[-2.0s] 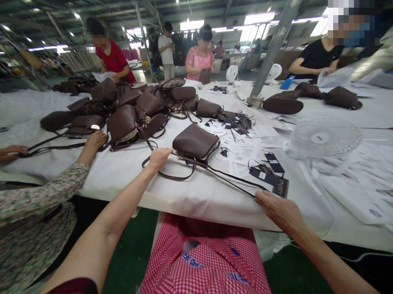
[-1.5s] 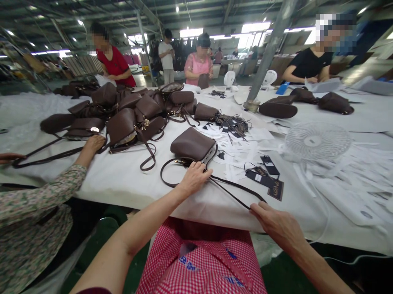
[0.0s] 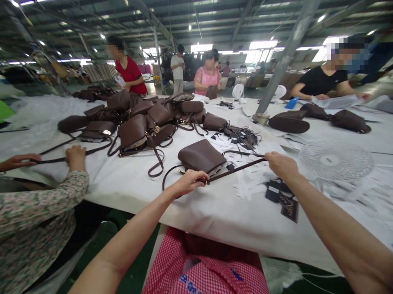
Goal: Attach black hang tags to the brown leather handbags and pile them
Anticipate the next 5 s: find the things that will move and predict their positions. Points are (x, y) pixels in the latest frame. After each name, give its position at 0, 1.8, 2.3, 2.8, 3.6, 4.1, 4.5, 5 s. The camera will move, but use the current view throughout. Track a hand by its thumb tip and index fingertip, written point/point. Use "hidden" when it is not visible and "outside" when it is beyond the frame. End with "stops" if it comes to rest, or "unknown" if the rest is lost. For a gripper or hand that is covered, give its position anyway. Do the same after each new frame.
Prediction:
brown leather handbag with strap: (201, 158) (205, 162) (206, 159) (198, 164) (197, 164) (193, 169) (189, 170) (177, 162)
left hand: (205, 184)/(210, 181) (220, 191)/(228, 190) (204, 186)/(203, 186) (183, 182)/(178, 180) (185, 187)/(181, 189) (194, 202)/(190, 206) (202, 207)/(212, 190) (218, 210)/(228, 203)
right hand: (264, 160)/(257, 160) (214, 194)/(210, 193) (213, 195)/(210, 196) (229, 203)/(229, 206) (243, 221)/(238, 221) (233, 213)/(235, 213) (241, 219)/(240, 219) (257, 233)/(259, 243)

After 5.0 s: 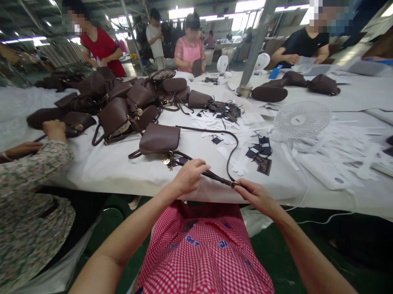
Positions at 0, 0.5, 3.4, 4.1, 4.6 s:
left hand: (202, 176)/(211, 169) (214, 189)/(215, 188) (218, 191)/(217, 185) (220, 195)/(222, 185) (222, 193)/(222, 187)
right hand: (233, 186)/(236, 194) (230, 193)/(229, 200) (223, 189)/(217, 186) (222, 189)/(221, 179) (218, 189)/(223, 179)

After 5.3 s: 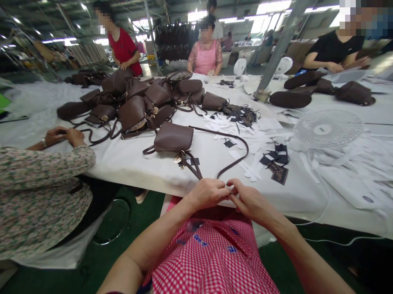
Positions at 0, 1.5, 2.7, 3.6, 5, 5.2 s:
left hand: (231, 199)/(225, 195) (215, 181)/(217, 176) (199, 149)/(197, 149) (189, 149)/(188, 146) (173, 165)/(173, 164) (173, 167)/(174, 164)

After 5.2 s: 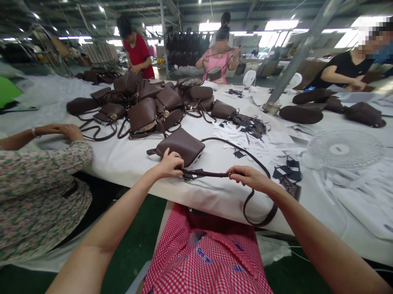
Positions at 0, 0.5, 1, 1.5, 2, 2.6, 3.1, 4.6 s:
brown leather handbag with strap: (181, 147) (179, 148) (178, 147) (177, 150) (179, 149) (191, 146) (203, 170) (196, 169)
left hand: (182, 173)/(183, 170) (188, 176)/(189, 174) (209, 172)/(210, 162) (186, 173)/(188, 174) (184, 168)/(185, 169) (159, 110)/(165, 119) (183, 141)/(187, 142) (175, 94)/(176, 110)
right hand: (231, 177)/(227, 178) (230, 164)/(227, 164) (215, 164)/(214, 164) (228, 169)/(236, 173) (217, 152)/(207, 136) (218, 130)/(224, 133) (243, 162)/(246, 164) (221, 119)/(228, 127)

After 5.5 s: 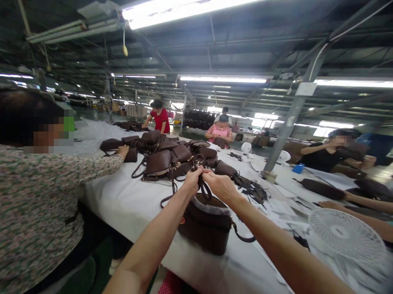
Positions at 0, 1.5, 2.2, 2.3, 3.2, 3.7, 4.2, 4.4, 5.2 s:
brown leather handbag with strap: (206, 225) (210, 217) (214, 217) (216, 216) (213, 216) (210, 218) (206, 221) stops
white paper strip: hidden (263, 243) (263, 243) (263, 243) (260, 243) (262, 238) (257, 241) (253, 237) (239, 224)
right hand: (207, 180)/(204, 180) (223, 177)/(219, 176) (237, 176)/(224, 163) (237, 181)/(228, 167) (263, 252)/(263, 246) (264, 250)/(260, 249) (241, 211)/(234, 207) (233, 206)/(227, 196) (219, 198)/(219, 205)

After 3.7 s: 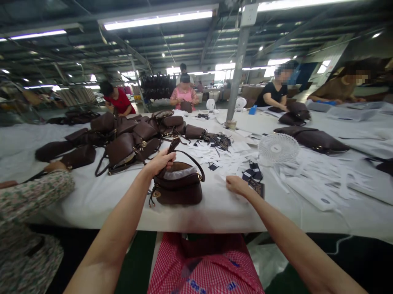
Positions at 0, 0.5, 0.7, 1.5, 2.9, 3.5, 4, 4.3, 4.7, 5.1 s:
brown leather handbag with strap: (178, 185) (176, 189) (175, 191) (175, 192) (177, 190) (176, 194) (182, 189) stops
white paper strip: (226, 179) (215, 186) (212, 185) (201, 179) (172, 169) (168, 175) (181, 161) (180, 160) (183, 161) hidden
left hand: (180, 155)/(173, 155) (177, 156)/(172, 157) (177, 156)/(174, 156) (176, 157)/(173, 157) (172, 149)/(172, 156) (177, 156)/(175, 163) (178, 158)/(181, 163) (178, 157)/(182, 158) (179, 161)/(184, 153) (179, 161)/(180, 157)
right hand: (229, 186)/(227, 186) (202, 168)/(198, 166) (196, 166)/(191, 159) (183, 164)/(185, 170) (171, 159)/(175, 162) (173, 167)/(173, 170) (181, 159)/(184, 164) (181, 159)/(182, 164) (182, 157)/(184, 163) (182, 152)/(183, 151)

